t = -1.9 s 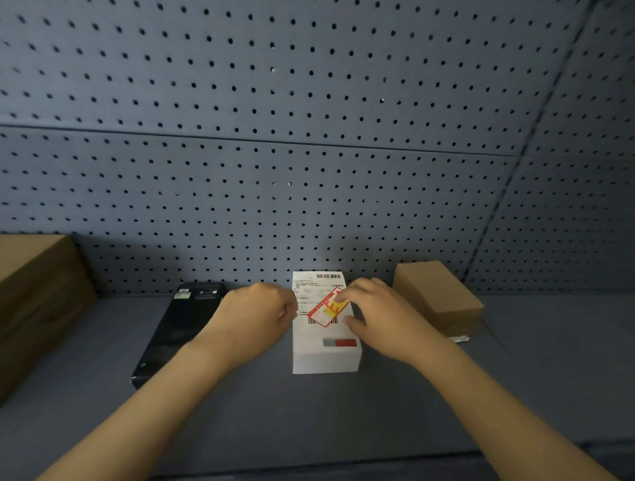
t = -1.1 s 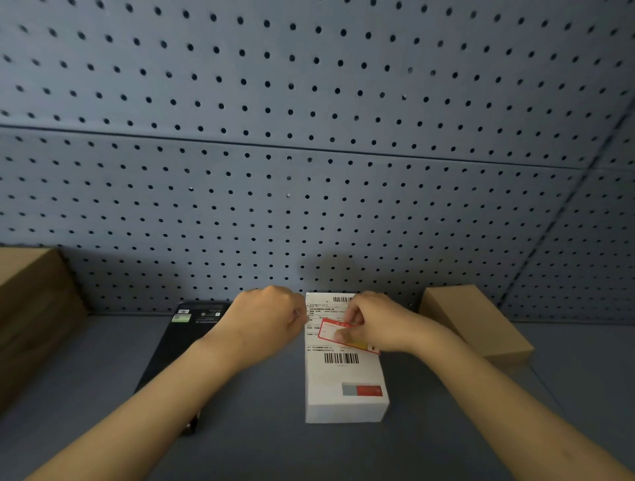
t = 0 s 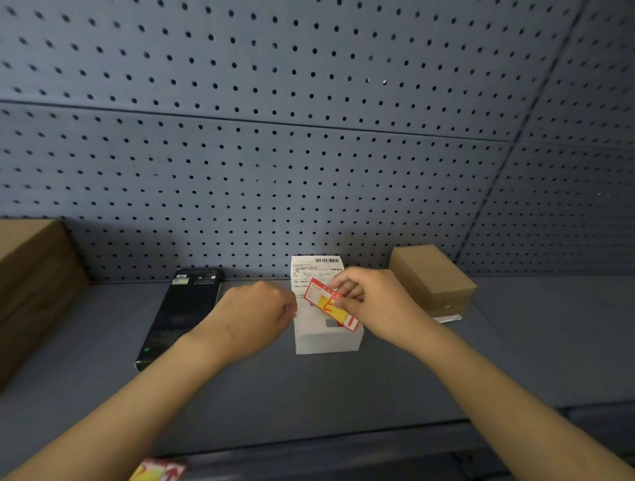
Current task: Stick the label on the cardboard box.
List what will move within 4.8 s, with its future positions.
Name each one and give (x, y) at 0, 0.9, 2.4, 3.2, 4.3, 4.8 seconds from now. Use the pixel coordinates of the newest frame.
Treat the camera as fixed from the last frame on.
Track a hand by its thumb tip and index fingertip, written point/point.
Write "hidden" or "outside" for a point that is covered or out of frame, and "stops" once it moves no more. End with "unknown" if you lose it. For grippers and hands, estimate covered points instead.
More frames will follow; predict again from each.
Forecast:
red and yellow label marked E: (331, 304) (355, 402) (348, 444) stops
left hand: (292, 304)/(289, 315) (338, 425)/(342, 422) (325, 475)/(343, 451) outside unknown
right hand: (335, 300)/(326, 287) (366, 398)/(353, 379) (353, 437)/(342, 428) outside unknown

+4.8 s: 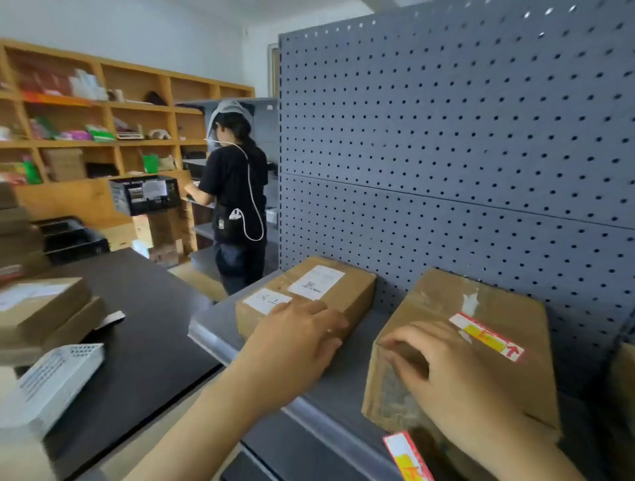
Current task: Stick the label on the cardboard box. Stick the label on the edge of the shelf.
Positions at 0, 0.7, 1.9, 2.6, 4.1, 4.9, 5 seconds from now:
red and yellow label marked F: (486, 336) (474, 325) (509, 315) hidden hidden hidden hidden
left hand: (340, 333)/(350, 320) (439, 282)/(455, 280) (486, 309)/(503, 298) unknown
right hand: (385, 354)/(379, 347) (465, 323)/(478, 313) (525, 321)/(522, 315) unknown

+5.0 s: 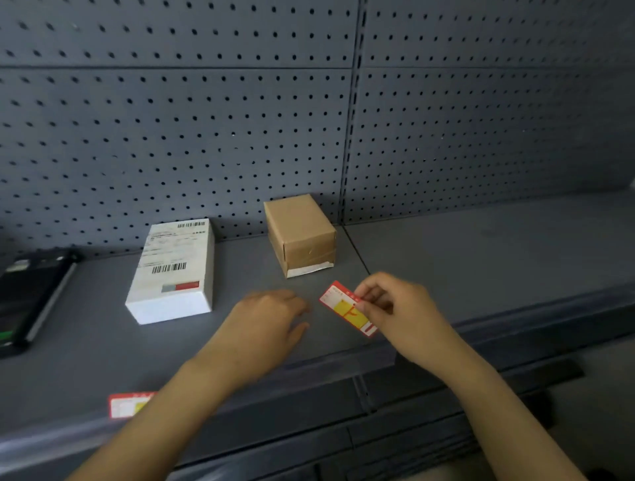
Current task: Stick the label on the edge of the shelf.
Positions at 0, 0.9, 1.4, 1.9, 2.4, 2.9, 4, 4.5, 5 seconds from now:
red and yellow label marked F: (349, 308) (344, 340) (335, 343) (335, 360) (338, 364) (340, 371) (334, 375) stops
left hand: (311, 316)/(317, 304) (317, 374)/(333, 361) (318, 367)/(337, 350) (316, 372)/(332, 361) (320, 342)/(324, 327) (311, 359)/(319, 357) (286, 429)/(303, 412) (285, 450)/(307, 428) (296, 378)/(304, 376)
right hand: (357, 304)/(353, 298) (348, 334)/(348, 327) (344, 339)/(344, 334) (338, 356)/(334, 349) (347, 365)/(343, 350) (354, 354)/(351, 353) (353, 368)/(350, 376) (376, 388)/(370, 396) (367, 365)/(357, 376)

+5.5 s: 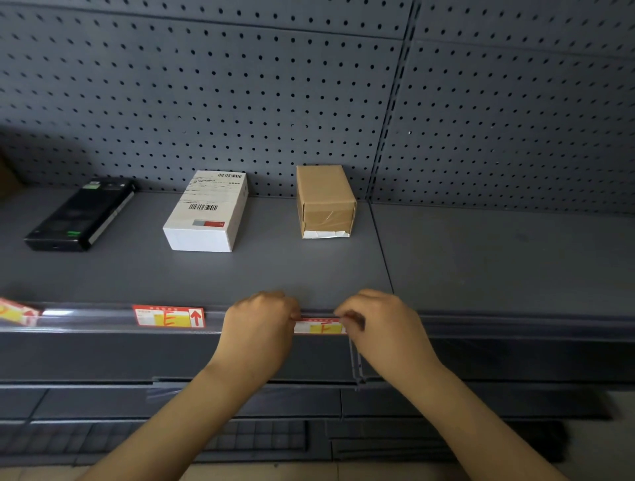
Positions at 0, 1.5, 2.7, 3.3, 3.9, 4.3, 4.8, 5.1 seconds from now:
red and yellow label marked D: (17, 312) (17, 312) (17, 312) (17, 312) (38, 310) (47, 305) (56, 314) (60, 317)
left hand: (291, 308)/(295, 308) (115, 323)/(138, 301) (124, 327)/(148, 315) (108, 335)/(136, 306) outside outside outside outside
right hand: (342, 318)/(334, 315) (180, 325)/(173, 319) (184, 322)/(180, 318) (170, 335)/(158, 327) (21, 328)/(22, 314) outside/(12, 311) (23, 322)/(9, 317) (20, 317)/(14, 313)

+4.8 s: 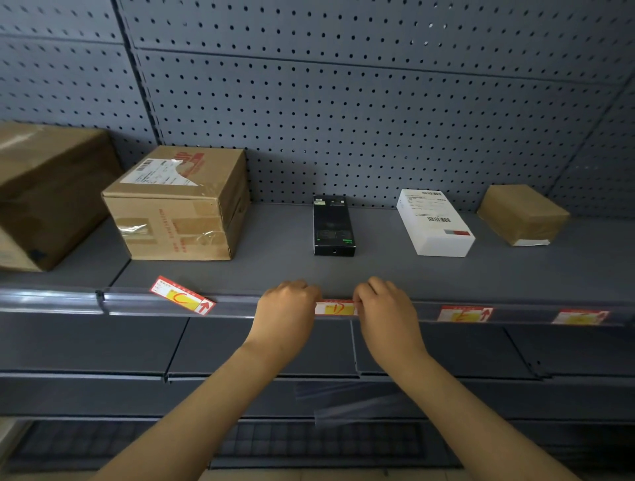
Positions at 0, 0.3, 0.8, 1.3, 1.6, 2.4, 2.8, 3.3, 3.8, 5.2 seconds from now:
red and yellow label marked D: (335, 308) (334, 311) (333, 312) (334, 310) (357, 311) stops
red and yellow label marked C: (183, 296) (183, 296) (183, 296) (183, 296) (183, 296) (181, 305) (181, 308) (178, 307) (206, 308) (206, 308)
left hand: (303, 298)/(316, 293) (301, 301)/(318, 293) (300, 312)/(319, 296) (292, 310)/(307, 293) (238, 309)/(254, 292) (122, 307)/(137, 307) (118, 305)/(135, 306) (112, 307)/(134, 303) (48, 305)/(69, 297) outside
right hand: (367, 309)/(357, 305) (364, 306)/(354, 302) (360, 305)/(354, 305) (346, 312)/(348, 300) (291, 317)/(291, 305) (190, 298)/(183, 296) (191, 303)/(181, 298) (189, 305)/(174, 294) (121, 307)/(106, 303) outside

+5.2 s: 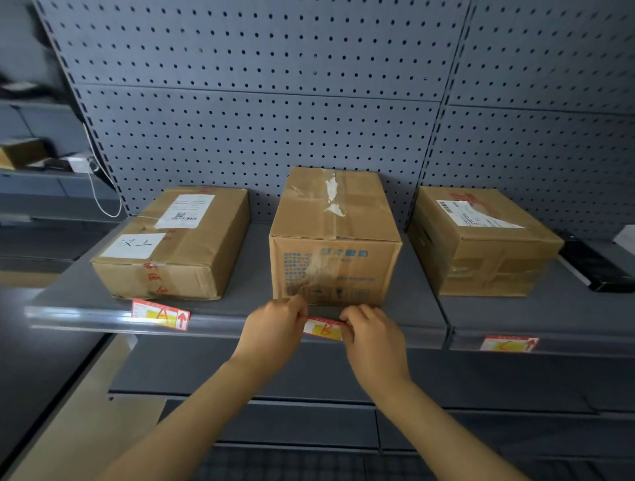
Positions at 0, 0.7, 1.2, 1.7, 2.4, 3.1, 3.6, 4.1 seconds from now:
red and yellow label marked B: (325, 329) (330, 334) (330, 334) (320, 333) (306, 333) stops
red and yellow label marked A: (161, 314) (161, 314) (161, 314) (161, 314) (158, 320) (153, 324) stops
left hand: (303, 310)/(301, 311) (284, 358)/(296, 348) (287, 361)/(298, 346) (241, 324)/(246, 323) (129, 303)/(142, 305) (121, 306)/(133, 308) (122, 308)/(132, 310) (119, 314)/(139, 307)
right hand: (345, 330)/(340, 324) (357, 329)/(341, 320) (356, 328)/(342, 326) (316, 331)/(298, 325) (168, 313)/(169, 309) (173, 315)/(167, 314) (175, 315)/(166, 315) (173, 318)/(168, 319)

